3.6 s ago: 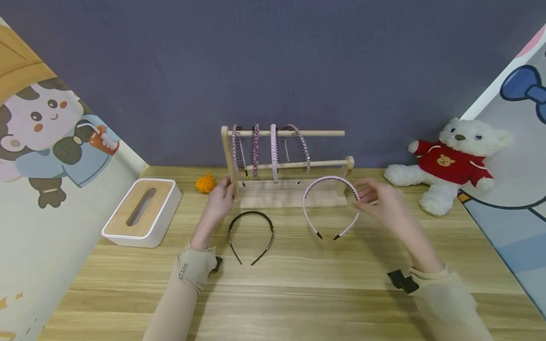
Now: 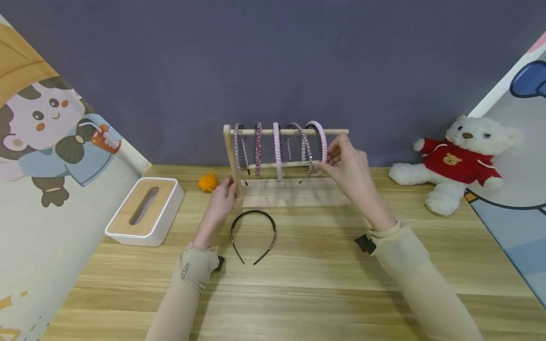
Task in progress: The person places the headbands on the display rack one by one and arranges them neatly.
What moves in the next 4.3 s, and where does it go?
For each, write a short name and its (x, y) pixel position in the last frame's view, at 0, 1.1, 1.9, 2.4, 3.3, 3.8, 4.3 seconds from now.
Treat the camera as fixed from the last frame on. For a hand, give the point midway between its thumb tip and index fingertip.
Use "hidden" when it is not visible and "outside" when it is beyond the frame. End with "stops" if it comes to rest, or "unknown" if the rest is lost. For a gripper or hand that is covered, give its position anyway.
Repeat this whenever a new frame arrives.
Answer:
black toothed headband: (253, 233) (253, 233) (253, 233) (254, 234) (256, 231) (267, 228) (274, 226)
right hand: (326, 159) (283, 210) (272, 225) (272, 226) (274, 219) (285, 213) (293, 212)

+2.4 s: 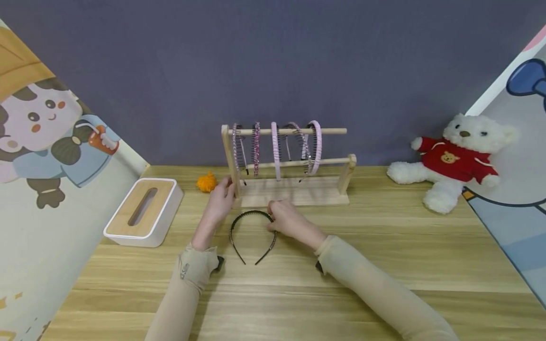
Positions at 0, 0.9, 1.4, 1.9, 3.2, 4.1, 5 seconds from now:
black toothed headband: (253, 234) (255, 231) (266, 228) (273, 226) (322, 214) (370, 166) (359, 129)
right hand: (271, 226) (273, 219) (284, 213) (292, 211) (341, 205) (392, 168) (374, 130)

